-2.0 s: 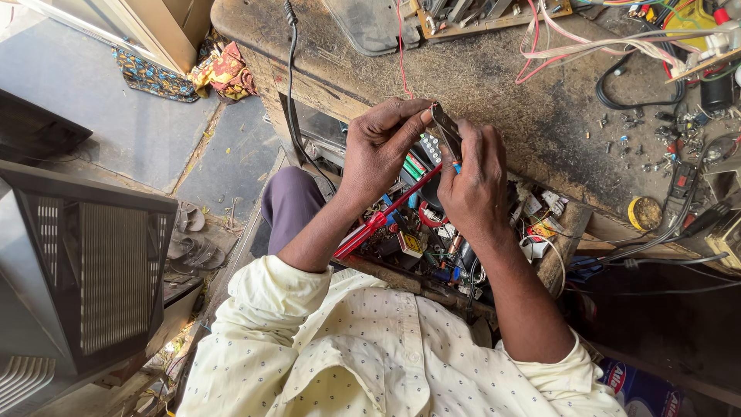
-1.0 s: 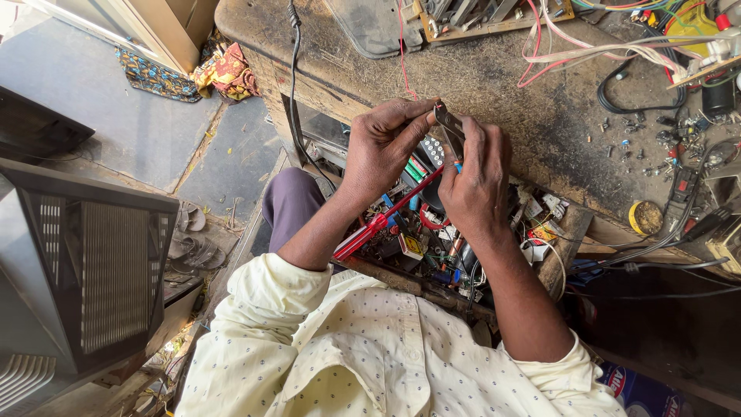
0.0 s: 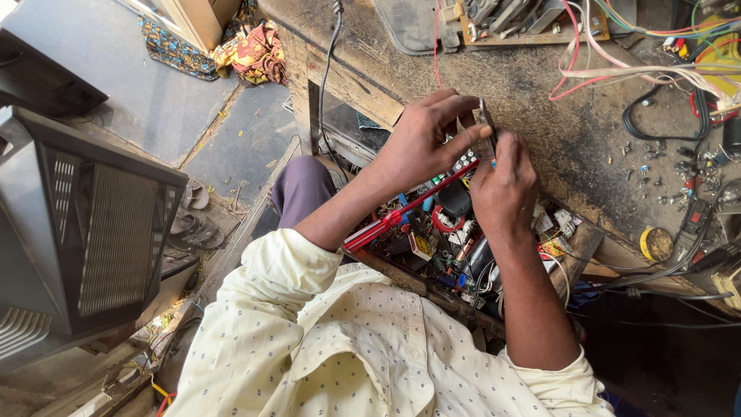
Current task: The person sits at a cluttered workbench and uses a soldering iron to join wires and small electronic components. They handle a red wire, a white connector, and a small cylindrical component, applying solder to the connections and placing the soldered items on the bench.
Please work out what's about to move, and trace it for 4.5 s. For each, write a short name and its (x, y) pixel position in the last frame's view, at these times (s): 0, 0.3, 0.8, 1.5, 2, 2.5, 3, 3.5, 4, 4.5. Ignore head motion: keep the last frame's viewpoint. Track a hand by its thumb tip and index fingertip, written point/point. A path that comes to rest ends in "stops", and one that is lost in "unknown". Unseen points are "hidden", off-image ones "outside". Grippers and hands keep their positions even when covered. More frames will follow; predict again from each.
thin red wire: (437, 60) (443, 56) (455, 58) (442, 52) (423, 75) (425, 70) (441, 73) (452, 53) (443, 57) (447, 58)
blue-handled wire cutters: (489, 137) (493, 135) (496, 145) (507, 197) (457, 235) (433, 244) stops
round yellow flux tin: (656, 243) (656, 243) (656, 243) (656, 243) (656, 243) (656, 243) (662, 234) (509, 130) (494, 132) (494, 131)
left hand: (484, 132)/(477, 104) (492, 142)/(475, 114) (488, 120)/(451, 117) (464, 107)/(471, 96) (437, 119)/(442, 108) (435, 119)/(439, 115) (451, 129)/(451, 120) (484, 129)/(485, 119) stops
right hand: (486, 147)/(497, 135) (489, 148)/(499, 136) (498, 144)/(501, 144) (507, 199)/(493, 199) (458, 242)/(476, 220) (625, 247)/(687, 273) (630, 237)/(692, 236) (494, 154)/(535, 111) (479, 153)/(517, 113) (479, 152)/(519, 112)

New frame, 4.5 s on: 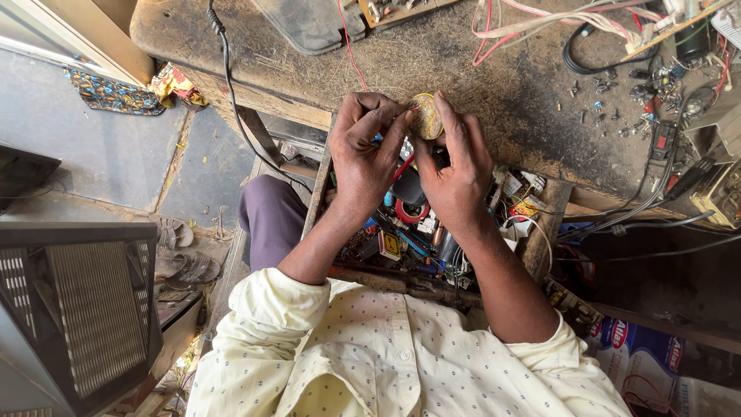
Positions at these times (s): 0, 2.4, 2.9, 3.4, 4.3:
cable with white and grey RCA plugs: (468, 229) (468, 229) (474, 232) (479, 235) (600, 278)

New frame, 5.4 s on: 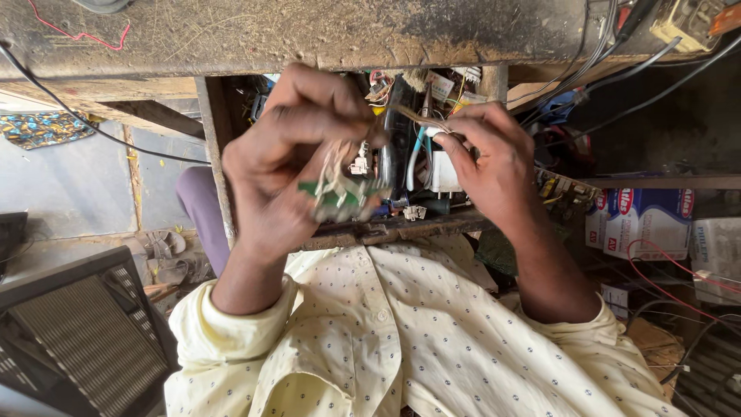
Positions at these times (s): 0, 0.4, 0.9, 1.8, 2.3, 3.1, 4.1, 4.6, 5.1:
small green RCA socket board with white wires: (344, 195) (315, 177) (350, 209) (454, 97) (473, 84) (483, 54) (480, 41) (472, 44) (468, 42)
left hand: (345, 175)/(360, 135) (334, 139)/(327, 113) (350, 162)/(357, 157) (418, 67)/(400, 66) (414, 44)/(414, 1) (395, 15)/outside outside outside outside
right hand: (437, 141)/(446, 126) (478, 116)/(473, 129) (487, 80)/(481, 83) outside outside outside outside outside outside

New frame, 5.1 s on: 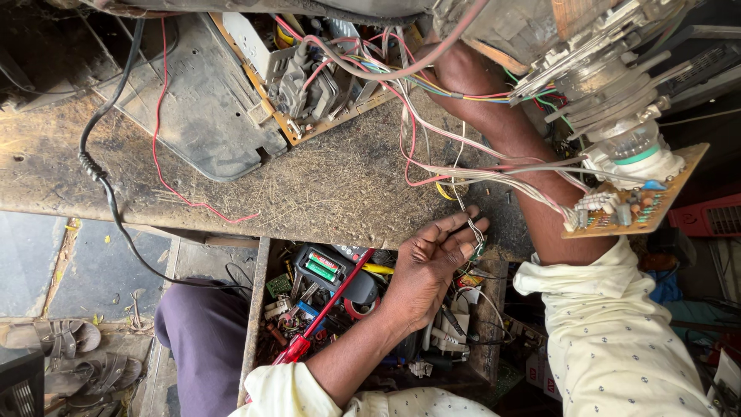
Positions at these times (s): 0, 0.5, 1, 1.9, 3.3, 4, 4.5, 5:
cable with white and grey RCA plugs: hidden hidden hidden hidden hidden (568, 377) (591, 403) (504, 390)
small green RCA socket board with white wires: (478, 247) (476, 245) (478, 238) (472, 249) (451, 221) hidden hidden hidden
left hand: (468, 249)/(471, 215) (465, 251)/(467, 218) (464, 250)/(465, 218) (486, 265)/(490, 235) (342, 363)/(333, 344) (319, 361)/(309, 351) (440, 409)/(472, 402) (456, 415)/(457, 408)
right hand: (417, 75)/(420, 62) (415, 91)/(412, 67) (416, 91)/(415, 76) (642, 273)/(655, 258) (494, 296)/(492, 301) (569, 369)/(564, 363) (587, 387)/(595, 383) (495, 388)/(499, 380)

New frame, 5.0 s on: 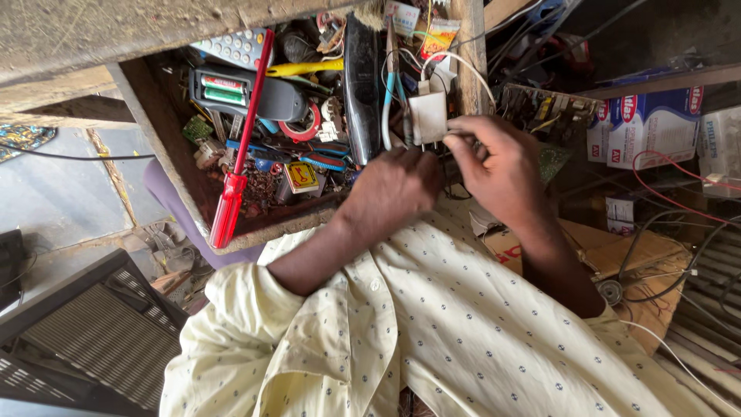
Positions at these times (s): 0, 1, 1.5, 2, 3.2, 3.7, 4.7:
cable with white and grey RCA plugs: (465, 137) outside outside outside outside outside outside
left hand: (420, 185)/(421, 178) outside outside outside outside outside outside
right hand: (453, 138)/(458, 126) outside outside outside outside outside outside

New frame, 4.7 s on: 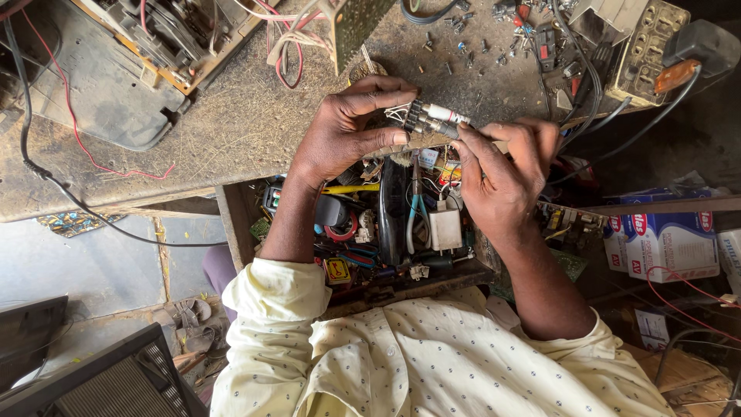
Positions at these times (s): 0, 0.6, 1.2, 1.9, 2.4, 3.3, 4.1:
cable with white and grey RCA plugs: (446, 120) (433, 117) (484, 59) (460, 84) stops
small green RCA socket board with white wires: (413, 116) (412, 118) (454, 53) (438, 59) stops
left hand: (405, 141)/(414, 95) (408, 145)/(414, 99) (411, 137)/(394, 69) (264, 229)/(241, 212) (187, 272)/(172, 264) (289, 288)/(235, 281) (253, 288)/(254, 280)
right hand: (452, 140)/(460, 127) (442, 125)/(443, 118) (479, 101)/(467, 89) (499, 169)/(524, 147) (464, 239)/(477, 223) (507, 261)/(523, 248) (571, 152)/(587, 145)

